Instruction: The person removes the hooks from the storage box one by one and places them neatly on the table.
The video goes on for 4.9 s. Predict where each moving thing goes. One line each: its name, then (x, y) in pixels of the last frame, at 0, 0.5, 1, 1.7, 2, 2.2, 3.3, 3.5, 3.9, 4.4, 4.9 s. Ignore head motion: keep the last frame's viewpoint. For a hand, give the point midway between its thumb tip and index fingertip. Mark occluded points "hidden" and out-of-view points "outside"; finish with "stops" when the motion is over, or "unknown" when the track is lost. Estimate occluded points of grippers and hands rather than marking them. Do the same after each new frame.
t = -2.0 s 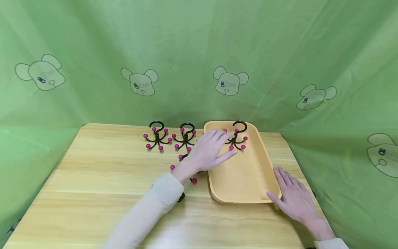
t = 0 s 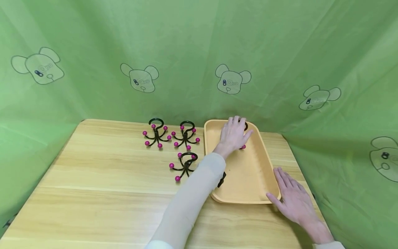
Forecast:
black multi-prong hook with pink ball tips: (235, 136) (235, 136) (235, 136) (235, 137) (236, 138) (237, 140) (247, 142) (249, 142) (248, 142) (251, 144) (242, 142)
left hand: (258, 125) (256, 123) (254, 124) (252, 125) (252, 126) (253, 125) (265, 126) (266, 125) (266, 125) (269, 124) (261, 121)

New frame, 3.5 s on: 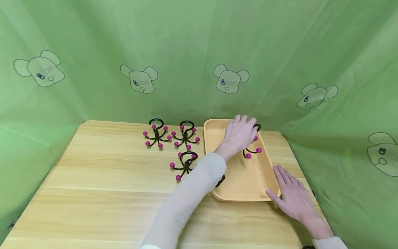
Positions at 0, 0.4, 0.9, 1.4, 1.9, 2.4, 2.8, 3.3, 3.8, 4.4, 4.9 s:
black multi-prong hook with pink ball tips: (248, 140) (247, 140) (250, 142) (241, 140) (224, 135) (207, 134) (190, 133) (167, 134) (156, 142) (150, 156) (148, 162)
left hand: (265, 124) (265, 124) (267, 122) (259, 119) (240, 114) (222, 112) (203, 113) (178, 115) (166, 126) (159, 142) (157, 149)

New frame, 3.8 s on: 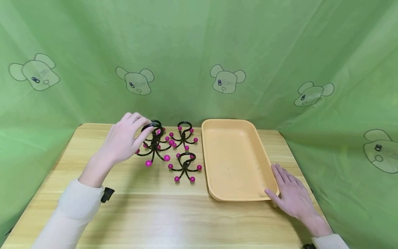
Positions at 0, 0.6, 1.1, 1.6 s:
black multi-prong hook with pink ball tips: (153, 144) (147, 157) (146, 164) (149, 165)
left hand: (162, 127) (156, 143) (154, 150) (158, 153)

